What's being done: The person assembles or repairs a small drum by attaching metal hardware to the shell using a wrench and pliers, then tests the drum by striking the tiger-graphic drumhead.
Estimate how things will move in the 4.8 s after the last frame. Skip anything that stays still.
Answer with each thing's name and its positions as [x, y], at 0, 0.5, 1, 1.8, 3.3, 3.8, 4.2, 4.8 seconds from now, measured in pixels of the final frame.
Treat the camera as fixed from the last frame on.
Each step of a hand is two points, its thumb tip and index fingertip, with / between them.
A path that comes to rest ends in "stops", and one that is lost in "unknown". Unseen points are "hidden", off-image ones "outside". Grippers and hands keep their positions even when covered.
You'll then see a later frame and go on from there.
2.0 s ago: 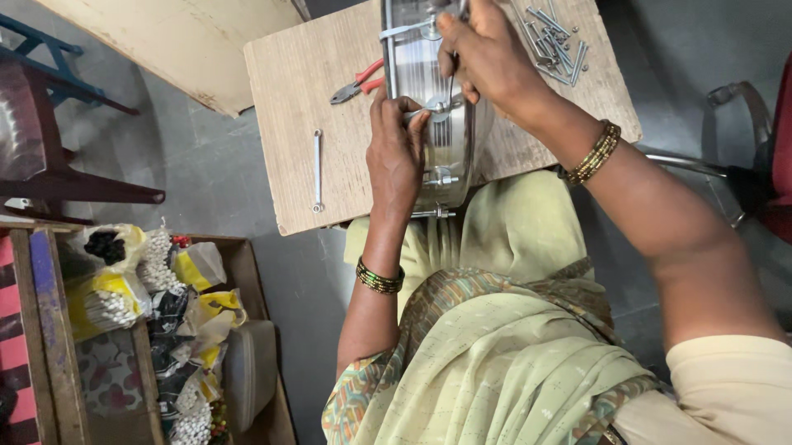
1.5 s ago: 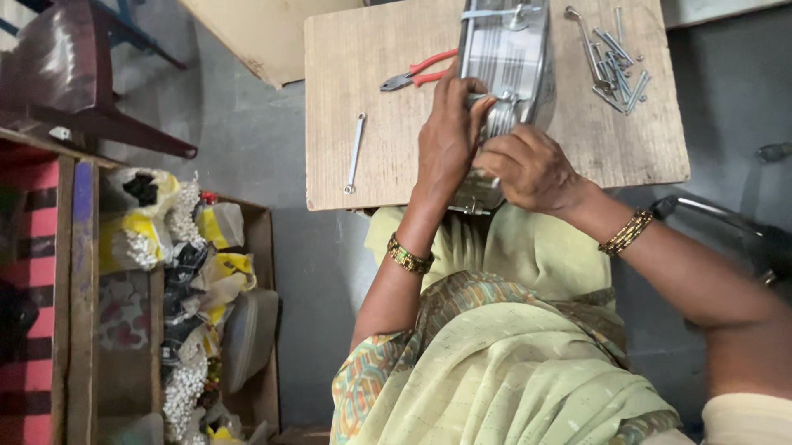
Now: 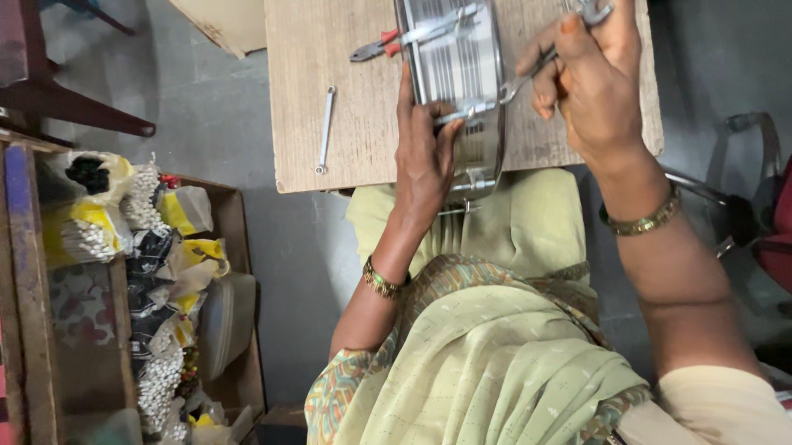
small chrome drum: [455, 89] [461, 90] [469, 86] [471, 79] [466, 71] [476, 81] [488, 72] [481, 72]
open-ended steel wrench: [551, 53] [499, 55] [488, 127] [507, 34] [576, 51] [509, 49] [507, 117] [546, 93]
left hand: [454, 119]/[445, 112] [458, 108]/[453, 99] [460, 102]/[453, 91] [463, 89]/[456, 77] [453, 78]/[445, 69] [462, 91]/[453, 81] [476, 81]/[467, 55] [466, 122]/[452, 108]
right hand: [571, 20]/outside [492, 4]/[490, 22] [490, 111]/[495, 107] [498, 10]/outside [571, 52]/[576, 17] [514, 5]/outside [486, 112]/[494, 94] [546, 86]/[548, 63]

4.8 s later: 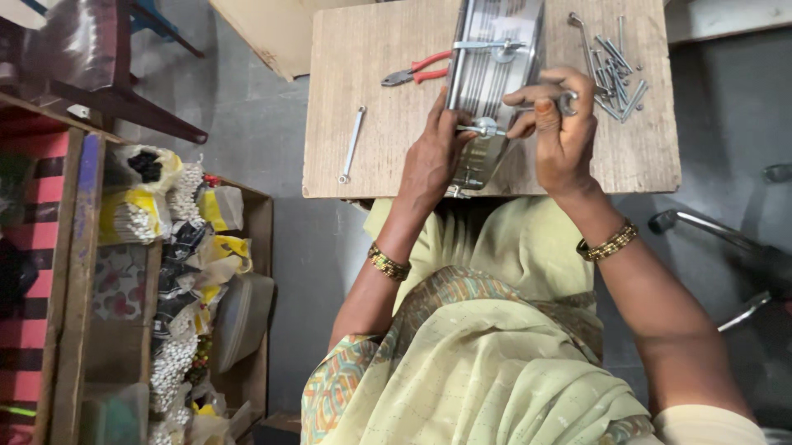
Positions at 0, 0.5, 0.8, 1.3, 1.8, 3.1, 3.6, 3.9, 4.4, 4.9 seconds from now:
small chrome drum: [491, 87] [488, 109] [494, 99] [485, 101] [505, 100] [489, 91] [479, 93] stops
open-ended steel wrench: [544, 105] [568, 91] [543, 65] [518, 57] [523, 132] [507, 129] [550, 41] [518, 41] [523, 58] [561, 86]
left hand: [475, 131]/[463, 118] [479, 117]/[473, 106] [477, 101]/[479, 88] [479, 91]/[477, 79] [497, 89]/[494, 76] [478, 86]/[475, 74] [464, 88]/[461, 80] [471, 89]/[467, 81] [478, 89]/[474, 78] [470, 81]/[462, 70]
right hand: [543, 97]/[548, 79] [586, 52]/[586, 44] [563, 6]/[548, 25] [518, 30]/[525, 33] [514, 141]/[525, 132] [503, 131]/[502, 125] [565, 14]/outside outside/[523, 17] [522, 37]/[526, 21] [557, 80]/[561, 60]

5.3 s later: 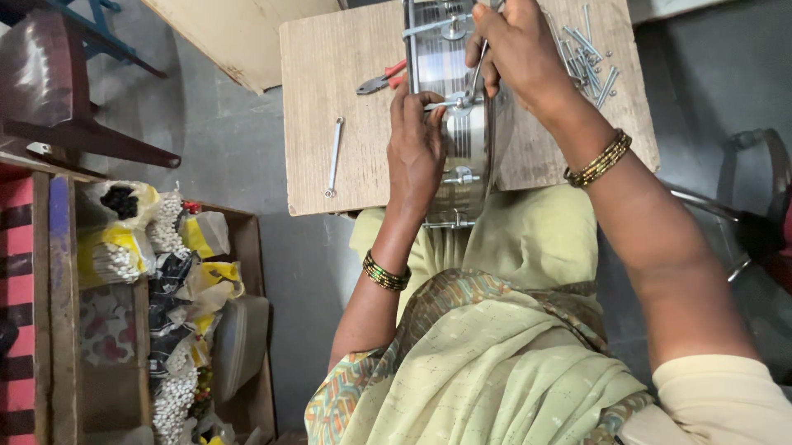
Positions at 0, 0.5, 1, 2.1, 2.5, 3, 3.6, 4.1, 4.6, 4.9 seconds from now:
small chrome drum: [453, 105] [446, 108] [442, 107] [448, 110] [455, 110] [451, 108] [444, 104] [443, 119] [442, 110] [440, 116]
open-ended steel wrench: [481, 56] [473, 132] [463, 45] [485, 51] [449, 50] [465, 51] [547, 114] [535, 145] [486, 47] [451, 58]
left hand: [441, 107]/[433, 97] [427, 100]/[418, 90] [430, 108]/[421, 98] [430, 96]/[423, 88] [432, 96]/[424, 87] [431, 94]/[423, 87] [439, 163]/[430, 152] [421, 147]/[406, 120] [415, 102]/[417, 94] [416, 102]/[418, 92]
right hand: [480, 7]/[477, 8] [476, 132]/[478, 128] [451, 6]/outside [501, 22]/[501, 18] [436, 8]/[436, 18] [458, 10]/[463, 16] [559, 105]/[561, 93] [544, 130]/[545, 109] [501, 0]/[487, 40] [451, 23]/[448, 56]

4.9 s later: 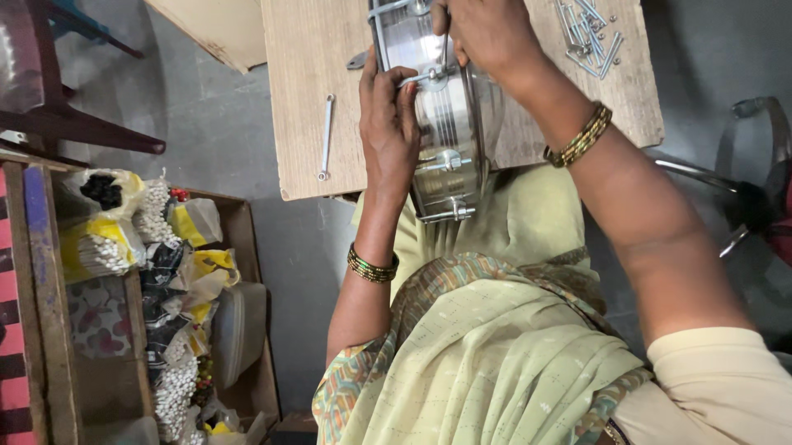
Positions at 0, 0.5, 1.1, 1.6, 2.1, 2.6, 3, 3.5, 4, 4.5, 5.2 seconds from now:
open-ended steel wrench: [444, 35] [459, 117] [449, 41] [461, 141] [458, 37] [460, 36] [456, 41] [508, 74] [537, 61] [465, 42] [465, 50]
left hand: [407, 84]/[409, 73] [412, 87]/[409, 78] [415, 88]/[412, 80] [411, 92]/[408, 80] [419, 90]/[413, 77] [420, 94]/[417, 83] [423, 95]/[417, 82] [408, 85]/[404, 72] [409, 89]/[407, 77] [414, 99]/[414, 87] [419, 101]/[417, 87]
right hand: outside/[441, 32] [444, 101]/[446, 96] outside/[440, 20] [456, 137]/[458, 136] outside outside [453, 21]/[455, 5] [507, 75]/[514, 61] [551, 46]/[546, 36] outside [458, 26]/[451, 7]

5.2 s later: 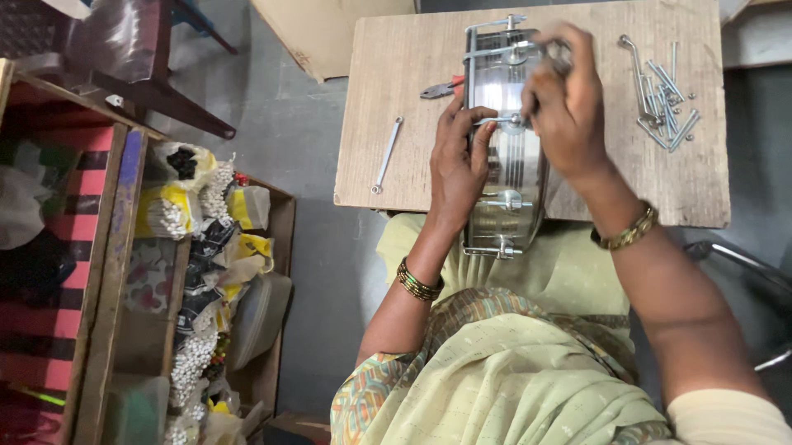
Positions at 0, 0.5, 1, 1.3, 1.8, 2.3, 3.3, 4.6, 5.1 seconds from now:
open-ended steel wrench: [542, 87] [527, 142] [540, 151] [549, 148] [586, 111] [565, 155] [525, 241] [525, 181] [529, 219]
left hand: [488, 125]/[489, 112] [478, 119]/[473, 96] [500, 138]/[483, 93] [488, 139]/[492, 89] [483, 135]/[490, 88] [486, 128]/[495, 91] [484, 132]/[493, 94] stops
right hand: [541, 65]/[537, 48] [506, 136]/[514, 125] [519, 142]/[529, 131] [533, 142]/[542, 129] [589, 107]/[607, 84] [570, 130]/[578, 114] [511, 254]/[513, 250] [523, 165]/[530, 148] [526, 229]/[532, 235]

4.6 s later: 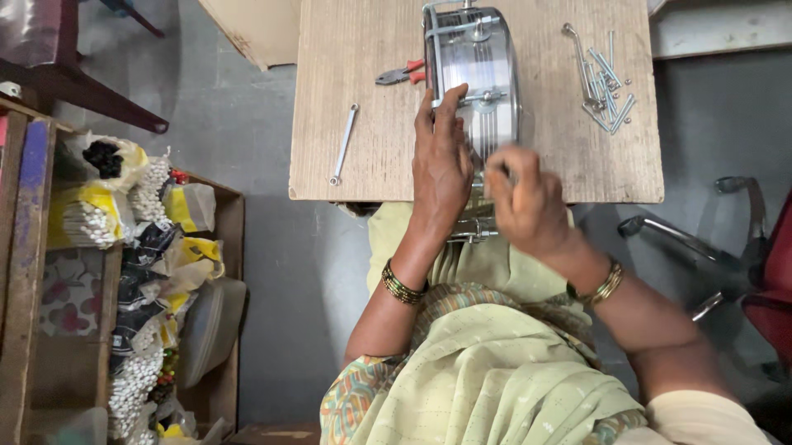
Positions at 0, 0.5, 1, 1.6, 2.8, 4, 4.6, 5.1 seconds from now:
small chrome drum: [474, 117] [478, 118] [468, 118] [472, 127] [486, 129] [488, 126] [493, 130] [485, 126]
open-ended steel wrench: [501, 176] [505, 214] [514, 221] [499, 142] [504, 214] [566, 126] [524, 121] [504, 185]
left hand: [452, 133]/[458, 87] [455, 128]/[463, 85] [437, 116]/[443, 81] [453, 126]/[460, 83] [460, 122]/[469, 86] [464, 102]/[467, 63] [472, 101]/[473, 66] [456, 85]/[451, 52]
right hand: [498, 159]/[504, 142] [502, 224]/[510, 231] [505, 232]/[512, 215] [493, 121]/[495, 108] [490, 242]/[499, 241] [580, 89]/[595, 64] [517, 82]/[520, 66] [496, 197]/[499, 195]

